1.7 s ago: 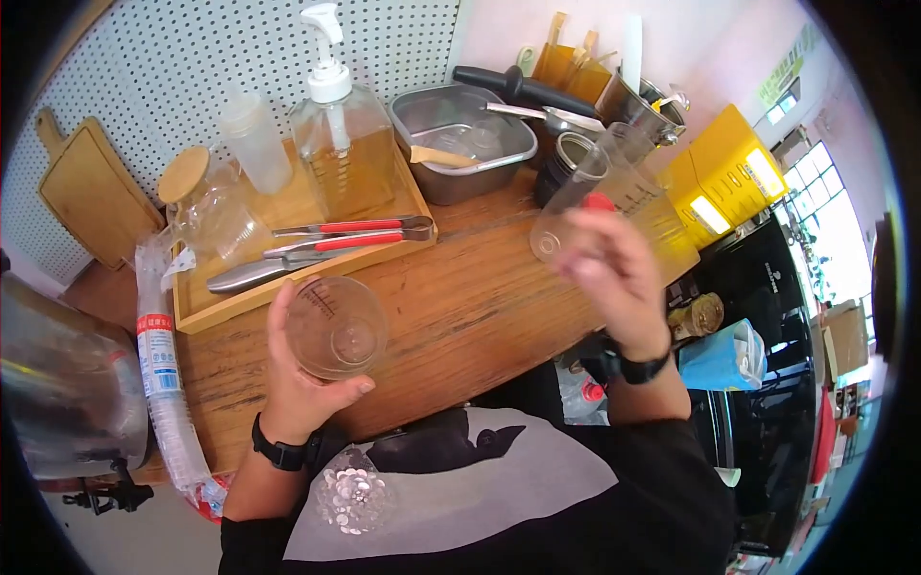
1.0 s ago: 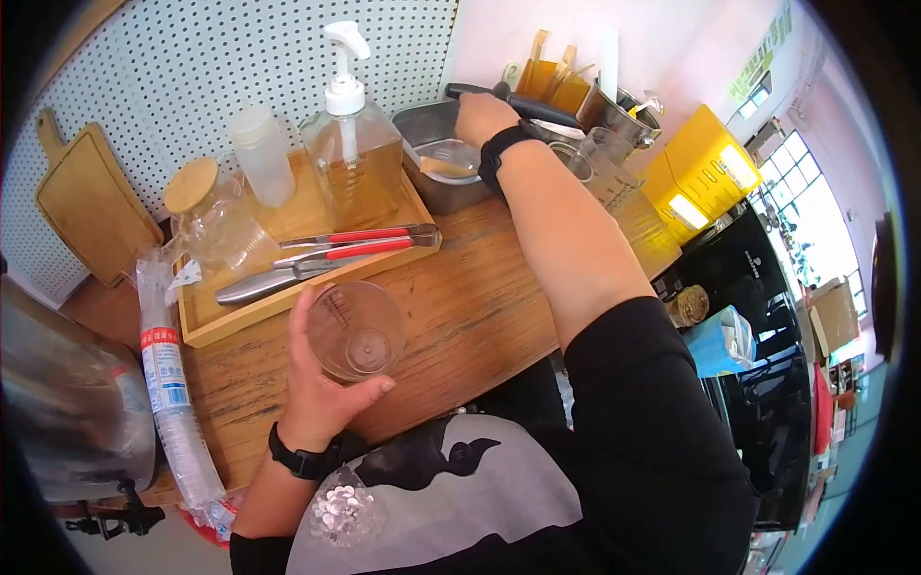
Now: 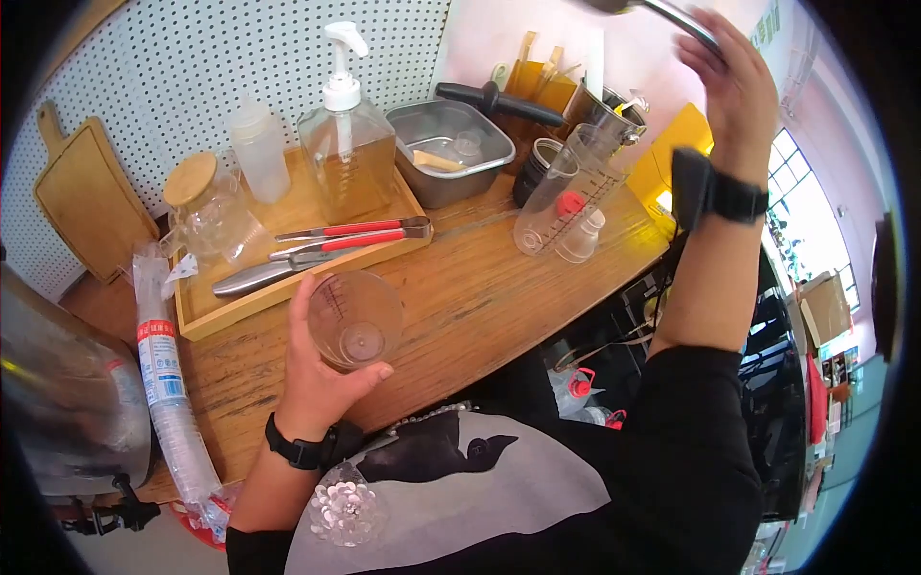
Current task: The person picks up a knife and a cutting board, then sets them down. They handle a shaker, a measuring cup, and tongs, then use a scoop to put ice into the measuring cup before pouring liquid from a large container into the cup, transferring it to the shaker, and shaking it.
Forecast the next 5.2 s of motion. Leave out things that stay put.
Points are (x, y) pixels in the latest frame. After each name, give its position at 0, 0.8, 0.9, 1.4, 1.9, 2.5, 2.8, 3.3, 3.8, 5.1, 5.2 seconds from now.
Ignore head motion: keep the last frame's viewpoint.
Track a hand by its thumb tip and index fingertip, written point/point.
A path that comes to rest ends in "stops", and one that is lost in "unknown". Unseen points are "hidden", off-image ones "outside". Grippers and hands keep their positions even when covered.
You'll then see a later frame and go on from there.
clear plastic shaker cup: (355, 323) (356, 325) (353, 325) (357, 329) (337, 314) (344, 320) (346, 322) (341, 318) stops
metal ice scoop: (633, 6) (520, 85) (506, 97) (454, 112) (498, 141) (465, 155) (492, 117) (456, 126) (475, 134) (585, 114) (573, 114)
left hand: (389, 369)/(312, 273) (389, 371)/(310, 275) (387, 372)/(310, 276) (386, 371)/(313, 280) (373, 354)/(289, 271) (377, 361)/(299, 272) (382, 363)/(305, 272) unknown
right hand: (717, 37)/(698, 23) (600, 90)/(610, 80) (567, 89)/(579, 73) (491, 137)/(508, 141) (581, 224)/(568, 203) (618, 183)/(601, 147) (563, 124)/(565, 111) (486, 141)/(501, 142) (544, 214)/(544, 196) (640, 108)/(628, 108) (628, 105)/(617, 107)

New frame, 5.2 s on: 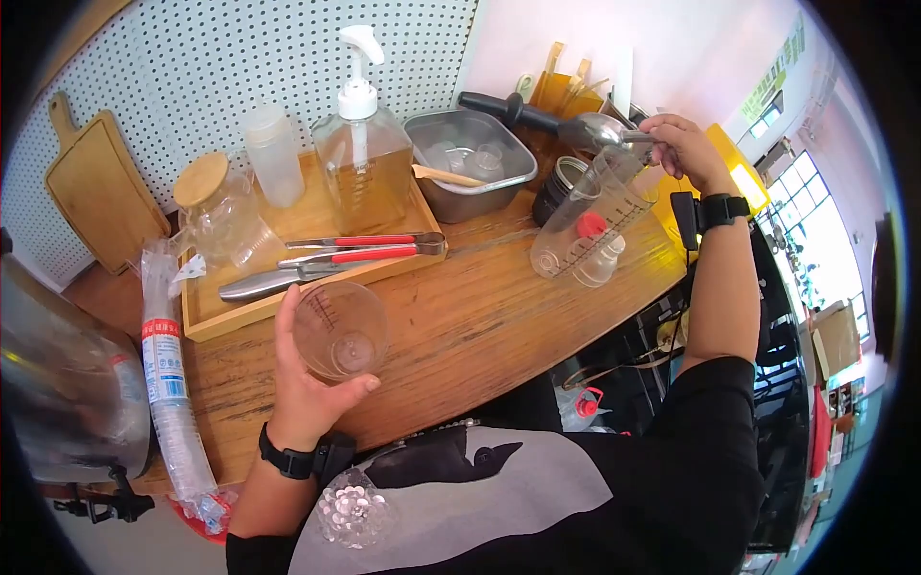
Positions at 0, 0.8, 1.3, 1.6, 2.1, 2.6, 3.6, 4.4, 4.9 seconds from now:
clear plastic shaker cup: (342, 335) (341, 333) (341, 332) (342, 335) (332, 343) (196, 560) (165, 530) (169, 530) (175, 529)
metal ice scoop: (599, 132) (570, 142) stops
black dispenser tap lever: (75, 509) (75, 509) (75, 509) (75, 509) (75, 509) (75, 509) (95, 523) stops
right hand: (656, 126)/(645, 128) (596, 143)/(593, 130) (719, 201)/(708, 184) (703, 264)/(681, 245) (510, 327)/(502, 315) (290, 423)/(262, 403) (114, 511)/(83, 505) stops

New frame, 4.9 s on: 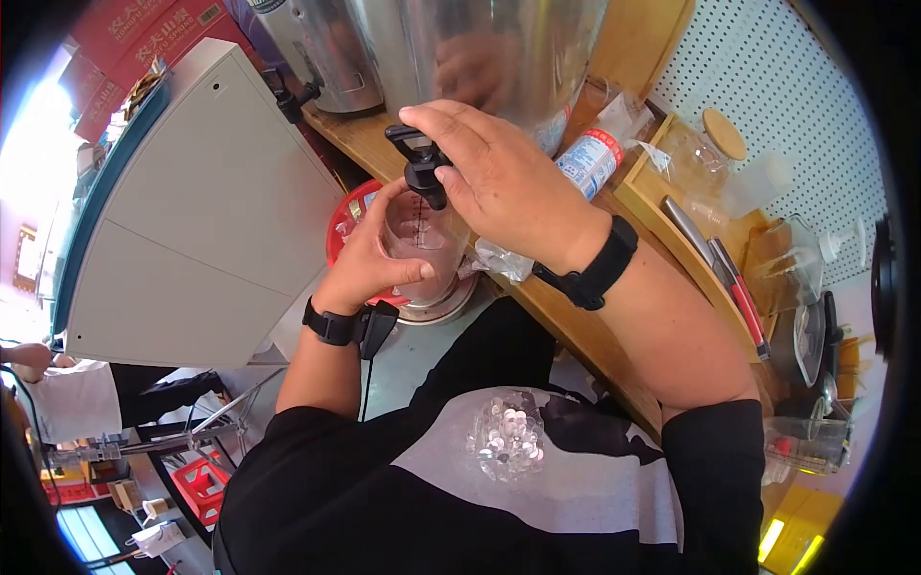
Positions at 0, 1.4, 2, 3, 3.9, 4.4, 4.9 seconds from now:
clear plastic shaker cup: (426, 246) (423, 307) (751, 358) (747, 360) (741, 356) stops
clear domed shaker lid: (773, 472) (773, 472) (773, 472) (779, 505) (753, 399) stops
tall clear measuring pitcher: (806, 443) (806, 443) (806, 443) (806, 443) (806, 443) (806, 443) (818, 415)
black dispenser tap lever: (412, 142) (465, 105) stops
left hand: (437, 273)/(411, 179) (394, 347)/(400, 228) (746, 395)/(754, 265) (721, 403)/(757, 308) (718, 397)/(746, 311) stops
right hand: (452, 163)/(416, 113) (528, 231)/(534, 161) (780, 488)/(789, 486) (788, 517)/(799, 482) (751, 399)/(771, 383) unknown

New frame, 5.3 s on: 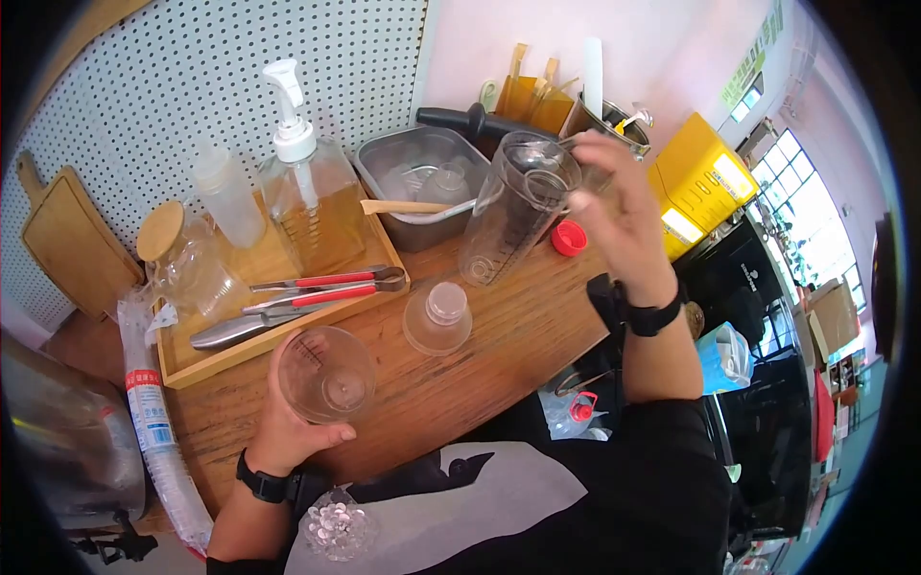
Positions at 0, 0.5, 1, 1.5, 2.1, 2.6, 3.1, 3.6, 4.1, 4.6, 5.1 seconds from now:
clear plastic shaker cup: (328, 377) (325, 380) (318, 383) (320, 376) (315, 389) (303, 389) (311, 388) (313, 391) (310, 390) (307, 383) (319, 386)
black plastic muddler: (484, 124) (484, 124) (484, 123) (600, 54) (621, 278) (316, 317) (303, 374) (286, 400) (286, 378) (264, 410) (328, 337)
left hand: (354, 439)/(294, 327) (348, 440)/(289, 332) (341, 448)/(287, 334) (348, 443)/(283, 328) (363, 429)/(307, 318) (347, 399)/(306, 327) (352, 393)/(324, 339) (361, 404)/(317, 325) (361, 401)/(309, 315) (368, 411)/(289, 302) (368, 416)/(311, 310)
right hand: (570, 197)/(582, 157) (553, 110)/(552, 98) (511, 144)/(501, 118) (586, 84)/(592, 66) (740, 264)/(617, 153) (307, 390)/(351, 238) (324, 396)/(296, 300) (327, 385)/(322, 310) (317, 378)/(317, 304) (360, 375)/(342, 280) (312, 364)/(298, 310)

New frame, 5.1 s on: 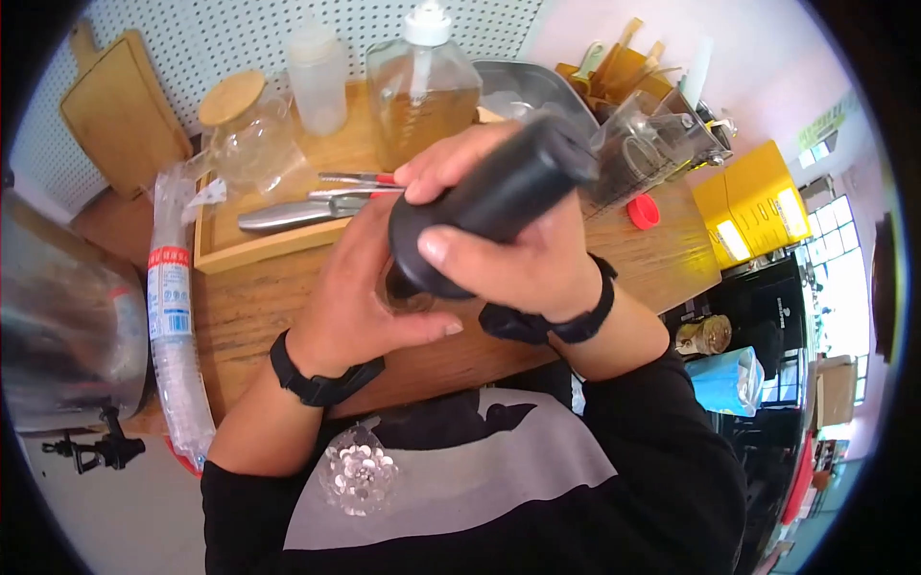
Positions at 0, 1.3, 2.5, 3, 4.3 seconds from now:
clear plastic shaker cup: (410, 280) (410, 276) (432, 265) (431, 265) (427, 259)
black plastic muddler: (475, 213) (498, 202) (754, 110) (713, 100) (642, 91)
left hand: (458, 326)/(424, 193) (449, 323)/(413, 212) (458, 325)/(415, 197) (455, 329)/(412, 201) (443, 346)/(383, 170)
right hand: (434, 245)/(444, 175) (437, 240)/(445, 176) (821, 121)/(800, 95) (709, 68)/(718, 75) (703, 207)/(697, 189)

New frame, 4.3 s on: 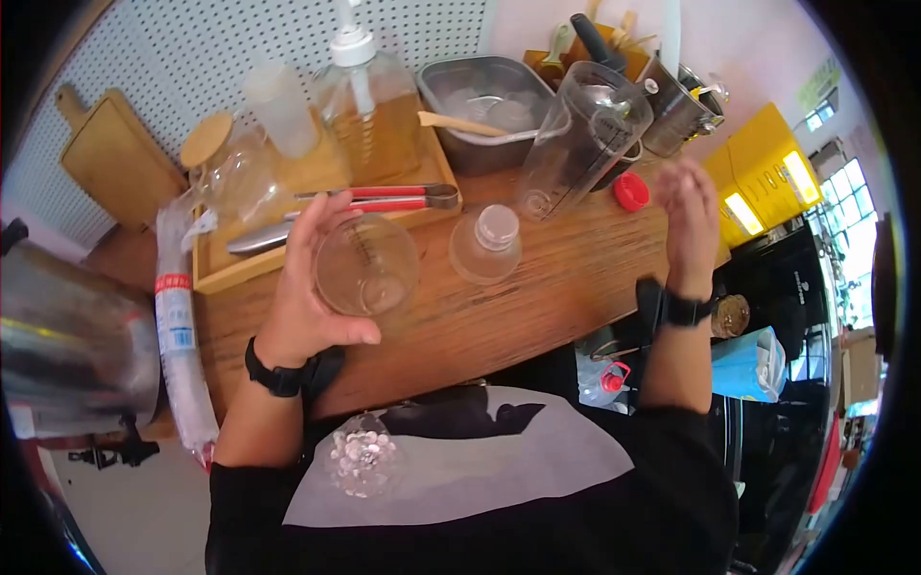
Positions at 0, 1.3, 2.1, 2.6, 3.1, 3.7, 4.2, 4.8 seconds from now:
clear plastic shaker cup: (366, 267) (461, 65) (532, 38) (613, 68) (501, 60) (354, 283) (388, 332) (397, 271)
clear domed shaker lid: (488, 241) (488, 241) (488, 241) (488, 241) (488, 241) (485, 239) (424, 271) (446, 200)
left hand: (382, 348)/(322, 191) (492, 151)/(413, 17) (472, 68)/outside (562, 51)/(650, 17) (495, 125)/outside (373, 353)/(326, 238) (401, 384)/(402, 252) (438, 308)/(376, 207)
right hand: (685, 178)/(679, 160) (534, 206)/(558, 137) (530, 210)/(558, 134) (528, 210)/(558, 135) (569, 204)/(612, 144) (497, 231)/(497, 185) (413, 314)/(411, 190) (444, 196)/(475, 113)

